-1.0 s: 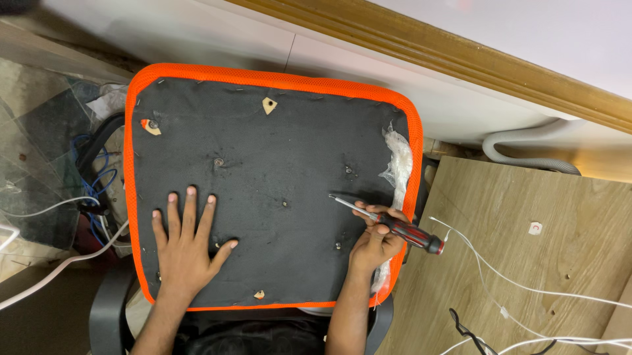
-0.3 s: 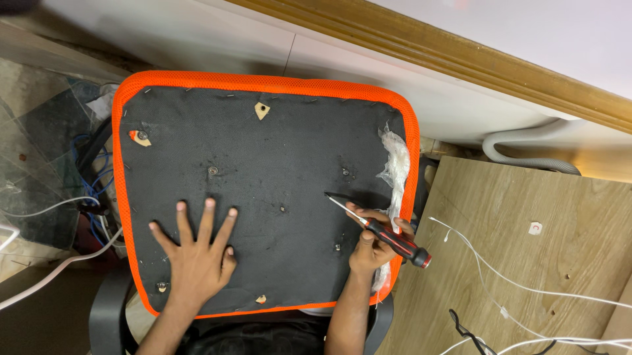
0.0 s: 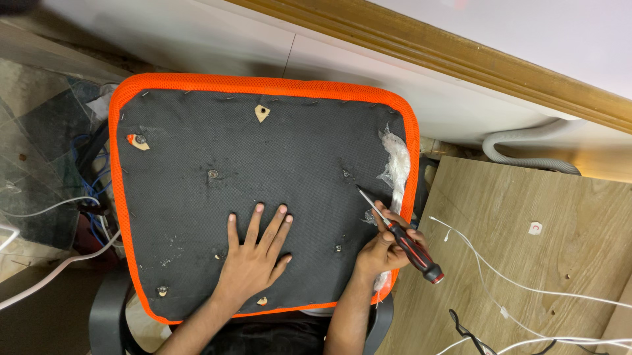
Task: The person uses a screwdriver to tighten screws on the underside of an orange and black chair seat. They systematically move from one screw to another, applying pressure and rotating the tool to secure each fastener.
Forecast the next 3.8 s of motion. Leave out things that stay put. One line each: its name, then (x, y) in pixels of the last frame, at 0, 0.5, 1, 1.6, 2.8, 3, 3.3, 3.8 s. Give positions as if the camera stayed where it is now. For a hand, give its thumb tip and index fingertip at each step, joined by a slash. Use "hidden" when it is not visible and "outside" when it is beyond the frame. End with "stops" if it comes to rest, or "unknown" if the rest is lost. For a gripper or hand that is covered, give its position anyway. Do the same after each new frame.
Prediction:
red and black screwdriver: (403, 239) (400, 229) (390, 219) (398, 204) (394, 202) (383, 198) (390, 196) (389, 193)
right hand: (390, 231)/(414, 227) (378, 218)/(401, 213) (362, 190)/(357, 185) (368, 179)/(363, 176) (361, 180)/(355, 183) (356, 180)/(352, 182) (357, 181)/(375, 163) (354, 184)/(393, 173)

